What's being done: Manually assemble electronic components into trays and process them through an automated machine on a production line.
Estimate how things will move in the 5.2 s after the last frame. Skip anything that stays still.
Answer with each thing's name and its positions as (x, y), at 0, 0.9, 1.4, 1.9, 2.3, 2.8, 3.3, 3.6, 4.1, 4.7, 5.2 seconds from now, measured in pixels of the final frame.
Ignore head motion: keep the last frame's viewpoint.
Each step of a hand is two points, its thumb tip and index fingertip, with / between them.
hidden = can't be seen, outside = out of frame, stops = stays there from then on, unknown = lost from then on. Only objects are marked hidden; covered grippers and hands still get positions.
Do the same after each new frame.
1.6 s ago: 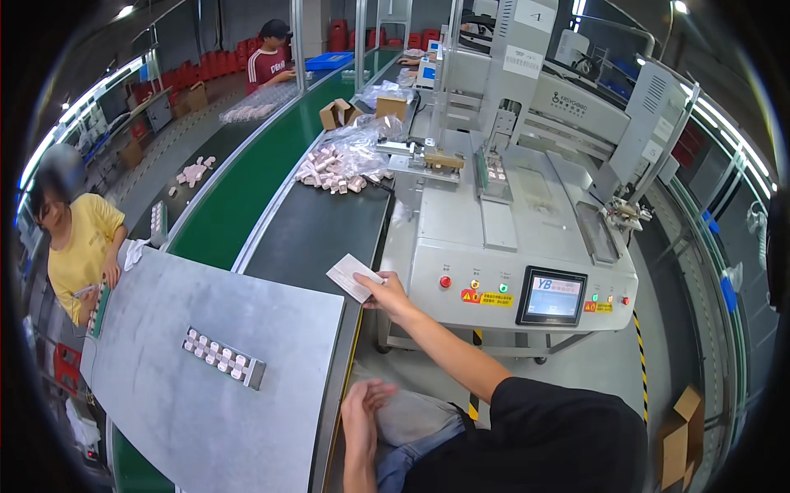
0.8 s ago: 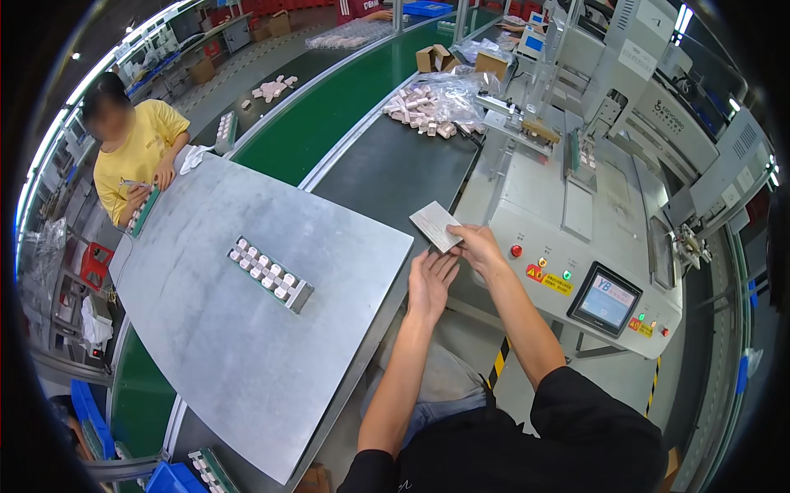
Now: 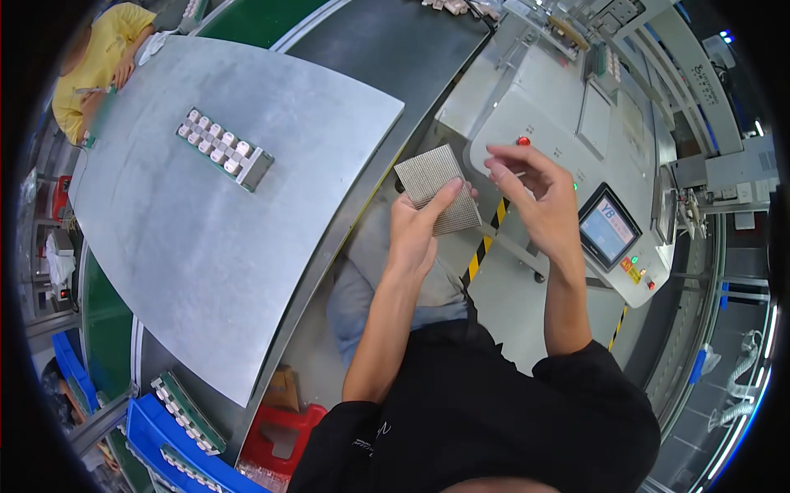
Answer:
silver block of small magnets: (438, 190) (411, 210) (386, 222) (268, 209) (243, 208) (263, 199) (279, 211) (277, 206) (305, 212) (279, 218) (316, 213)
thin silver magnet strip: hidden hidden hidden (415, 189) (390, 196) (404, 194) (409, 198) (439, 124) (360, 147) (520, 221) (498, 201)
left hand: (456, 184)/(458, 175) (445, 217)/(434, 193) (420, 226)/(410, 201) (252, 197)/(267, 175) (242, 202)/(246, 175) (270, 194)/(271, 168) (273, 199)/(279, 175) (280, 202)/(287, 169) (298, 203)/(309, 172) (265, 203)/(278, 178) (312, 192)/(325, 174)
right hand: (495, 170)/(491, 156) (458, 189)/(461, 173) (438, 185)/(438, 174) (507, 205)/(507, 177) (467, 249)/(468, 236) (495, 224)/(493, 221) (509, 228)/(520, 231) (676, 164)/(707, 148) (620, 260)/(646, 278) (722, 219)/(753, 211) unknown

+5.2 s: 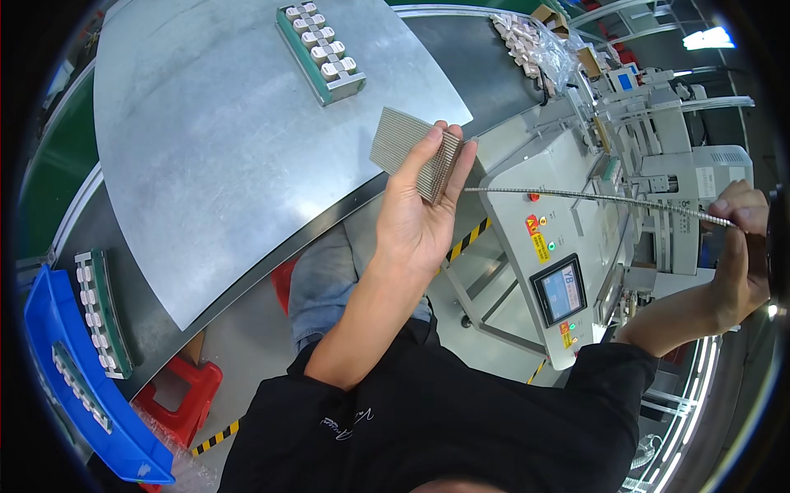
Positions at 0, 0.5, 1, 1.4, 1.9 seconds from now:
silver block of small magnets: (416, 153) (418, 152) (550, 21) (600, 20) outside
thin silver magnet strip: (605, 198) (640, 189) (593, 217) (610, 211) (556, 93)
left hand: (436, 133)/(439, 128) (444, 137)/(445, 131) (595, 85)/(603, 54) (640, 108)/(636, 66) outside
right hand: (737, 227)/(739, 203) (735, 182)/(727, 132) (641, 181)/(621, 162) (636, 176)/(605, 164) (553, 223)/(528, 192)

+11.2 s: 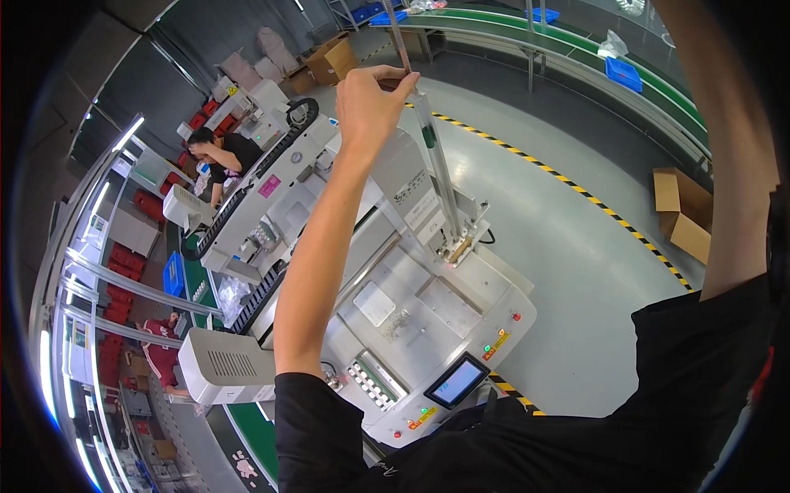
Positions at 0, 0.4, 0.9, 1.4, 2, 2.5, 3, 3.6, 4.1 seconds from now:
left hand: (418, 76)/(407, 75) (412, 82)/(383, 77) (381, 107)/(365, 112) (381, 116)/(364, 116) (402, 322)/(411, 323) (424, 424)/(429, 421) (442, 468)/(447, 463) outside outside

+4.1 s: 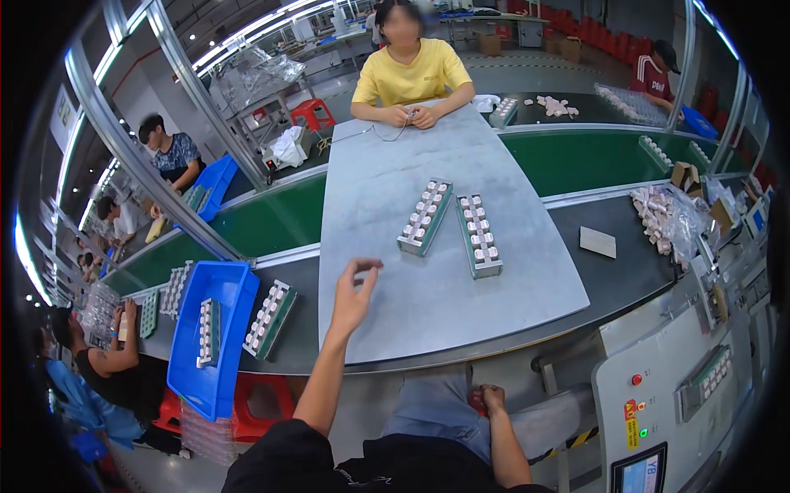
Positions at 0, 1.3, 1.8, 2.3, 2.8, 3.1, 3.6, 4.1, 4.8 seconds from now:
green metal tray of white components: (425, 217) (428, 223) (432, 222) (443, 222) (436, 220) (443, 220) (435, 221) (427, 223) (438, 220)
left hand: (376, 269)/(378, 265) (412, 196)/(421, 188) (419, 195)/(425, 186) (438, 201)/(432, 191) (428, 198)/(425, 189) (432, 196)/(430, 190) (424, 199)/(425, 190) (408, 197)/(416, 193) (424, 197)/(422, 193)
right hand: (482, 385)/(479, 388) (500, 169)/(473, 177) (495, 172)/(465, 183) (502, 180)/(479, 185) (497, 170)/(473, 181) (500, 174)/(477, 184) (492, 173)/(467, 189) (487, 174)/(461, 190) (500, 177)/(479, 186)

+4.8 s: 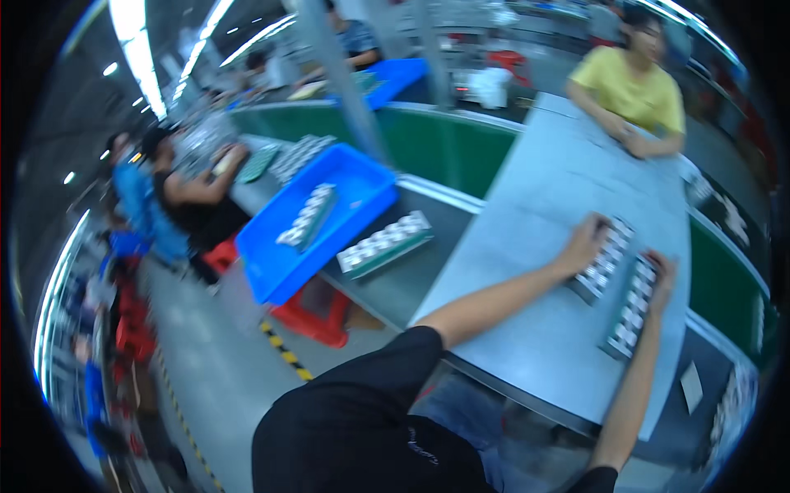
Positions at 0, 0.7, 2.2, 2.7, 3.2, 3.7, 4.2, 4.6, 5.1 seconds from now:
left hand: (605, 228)/(604, 223) (609, 234)/(607, 225) (595, 227)/(598, 217) (595, 225)/(598, 217) (607, 234)/(607, 224) (603, 225)/(605, 218) (604, 223)/(605, 219) (590, 224)/(594, 222) (588, 223)/(592, 219)

